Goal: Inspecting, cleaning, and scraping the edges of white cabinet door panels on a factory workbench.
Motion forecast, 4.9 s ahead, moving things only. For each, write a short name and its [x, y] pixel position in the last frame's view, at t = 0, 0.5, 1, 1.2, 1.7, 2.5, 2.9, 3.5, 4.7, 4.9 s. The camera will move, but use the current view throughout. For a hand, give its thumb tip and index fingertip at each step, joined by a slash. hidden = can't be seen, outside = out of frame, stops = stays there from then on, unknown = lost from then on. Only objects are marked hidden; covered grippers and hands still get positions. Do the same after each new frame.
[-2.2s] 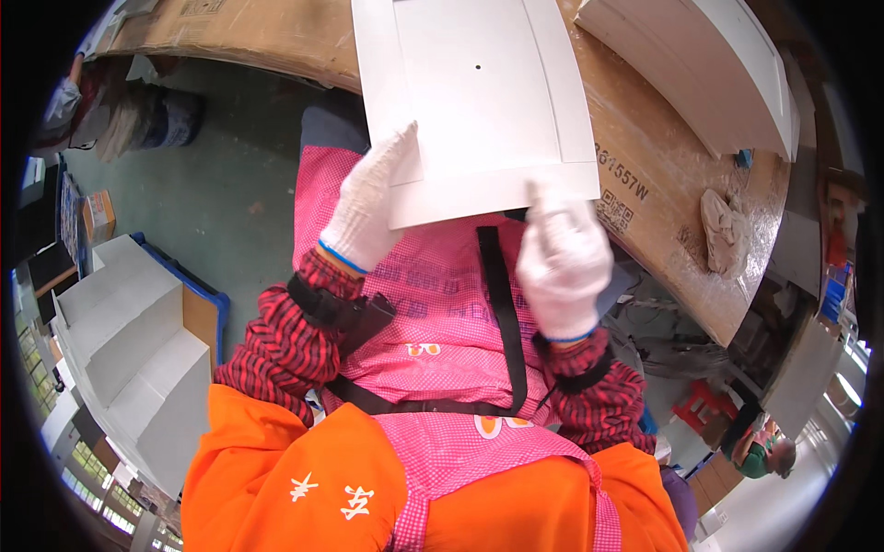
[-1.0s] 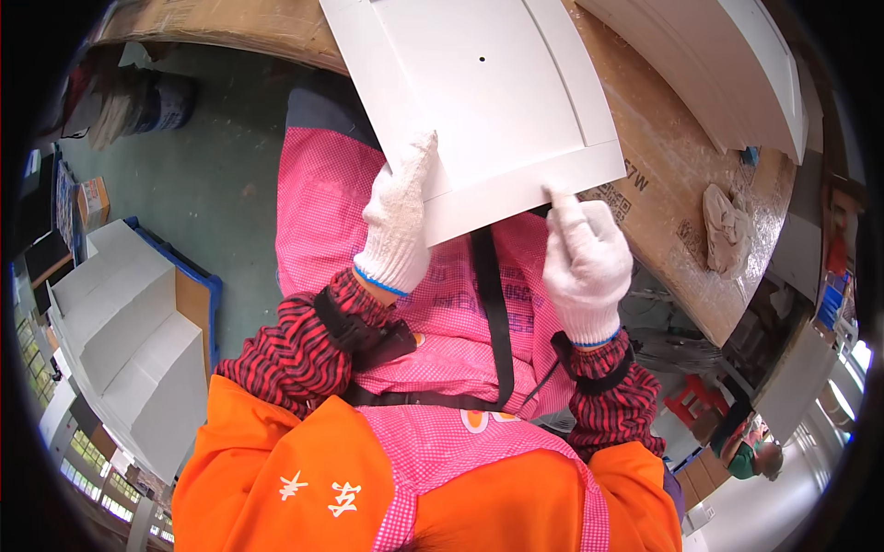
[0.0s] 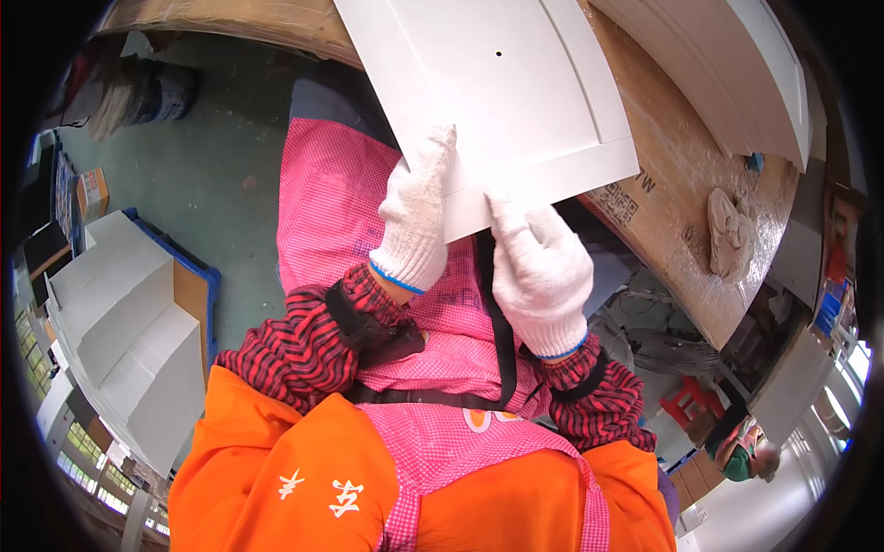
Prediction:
small folded sandpaper piece: [489, 204] [568, 168] [634, 148] [599, 160] [635, 145] [633, 143] [659, 139] [646, 126] [638, 135] [646, 129]
left hand: [439, 158]/[441, 125] [463, 161]/[455, 135] [447, 156]/[443, 129] [448, 172]/[447, 126] [447, 133]/[454, 126] [451, 138]/[462, 126] [455, 138]/[462, 125] [456, 142]/[464, 128] [452, 143]/[458, 126] [458, 146]/[458, 130]
right hand: [525, 229]/[509, 183] [565, 197]/[558, 155] [625, 171]/[628, 136] [601, 181]/[595, 151] [632, 159]/[638, 134] [638, 156]/[640, 133] [656, 149]/[661, 127] [649, 143]/[651, 121] stops

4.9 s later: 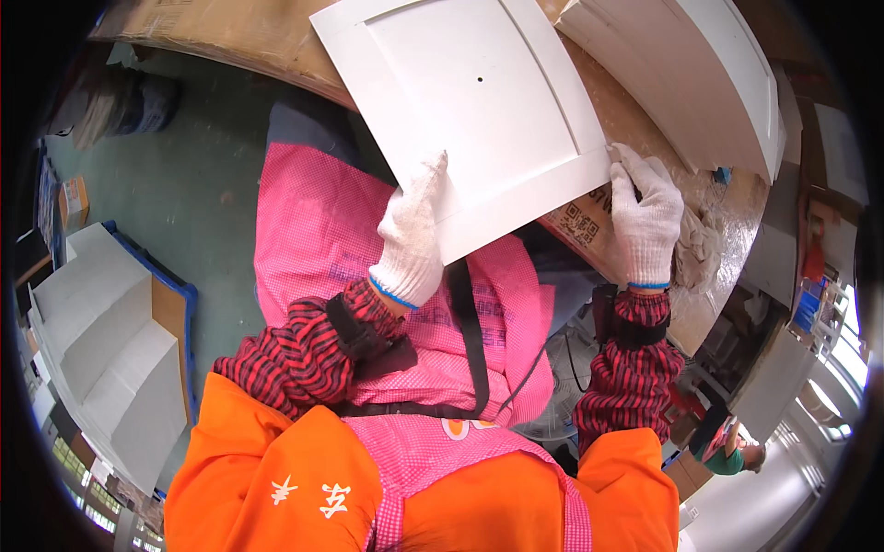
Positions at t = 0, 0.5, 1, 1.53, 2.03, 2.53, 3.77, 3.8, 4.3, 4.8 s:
white cabinet door panel: [479, 94] [486, 94] [492, 94] [489, 94] [495, 90] [504, 92] [494, 91] stops
small folded sandpaper piece: [613, 155] [613, 156] [606, 160] [571, 177] [499, 214] [479, 228] [497, 214] [496, 215] [598, 171] [577, 184]
left hand: [435, 173]/[434, 156] [430, 162]/[443, 152] [438, 171]/[446, 154] [435, 161]/[450, 151] [466, 184]/[453, 145] [457, 174]/[453, 142] [440, 163]/[448, 143] [439, 161]/[448, 143] [435, 144]/[460, 139] [433, 143]/[460, 139]
right hand: [616, 171]/[616, 149] [618, 173]/[616, 150] [614, 176]/[612, 152] [582, 191]/[581, 159] [522, 227]/[510, 187] [489, 249]/[474, 209] [495, 243]/[482, 203] [491, 246]/[477, 208] [586, 193]/[588, 160] [566, 202]/[567, 175]

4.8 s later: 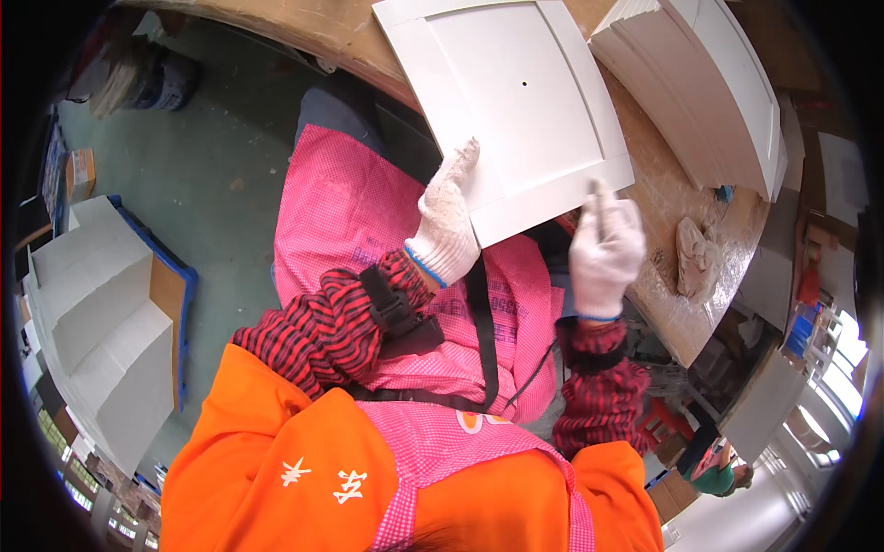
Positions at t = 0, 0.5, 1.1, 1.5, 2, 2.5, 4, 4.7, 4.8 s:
white cabinet door panel: [524, 97] [528, 96] [523, 97] [501, 105] [471, 99] [478, 114] [506, 116] [493, 121] [475, 126]
small folded sandpaper piece: [594, 189] [512, 223] [509, 226] [506, 229] [653, 211] [654, 211] [523, 231] [482, 262] [536, 246]
left hand: [465, 138]/[488, 139] [467, 143]/[486, 141] [461, 137]/[487, 133] [419, 136]/[447, 137] [298, 152]/[396, 144] [401, 218]/[420, 204] [441, 223]/[461, 213] [414, 220]/[435, 210] [379, 218]/[402, 208]
right hand: [583, 205]/[586, 180] [524, 235]/[522, 204] [536, 231]/[532, 208] [531, 234]/[533, 214] [647, 217]/[654, 205] [651, 219]/[659, 206] [528, 249]/[532, 221] [494, 275]/[497, 246] [536, 259]/[545, 232]

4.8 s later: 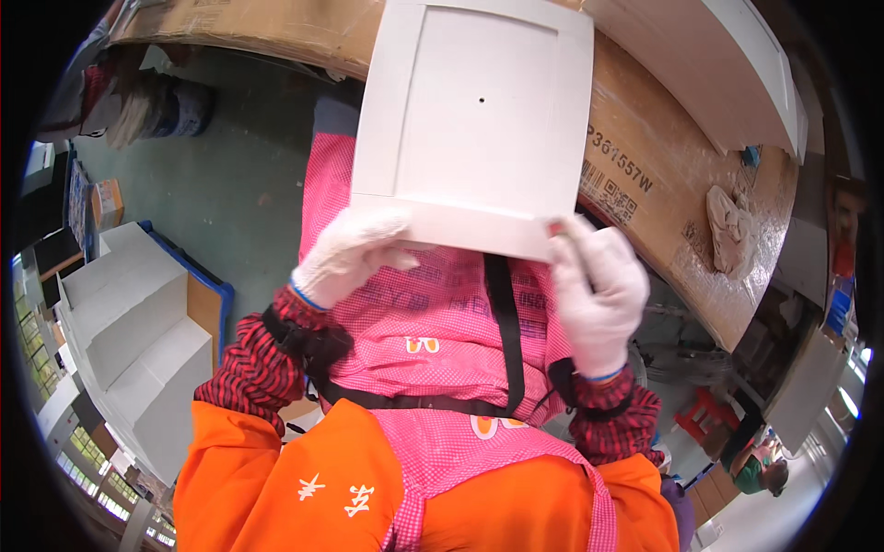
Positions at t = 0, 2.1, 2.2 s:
white cabinet door panel: [479, 112] [514, 189] [512, 188]
small folded sandpaper piece: [554, 229] [388, 146] [412, 121]
left hand: [390, 215]/[416, 204] [440, 263]/[446, 220] [439, 262]/[445, 218]
right hand: [556, 243]/[561, 212] [425, 139]/[429, 133] [442, 120]/[449, 117]

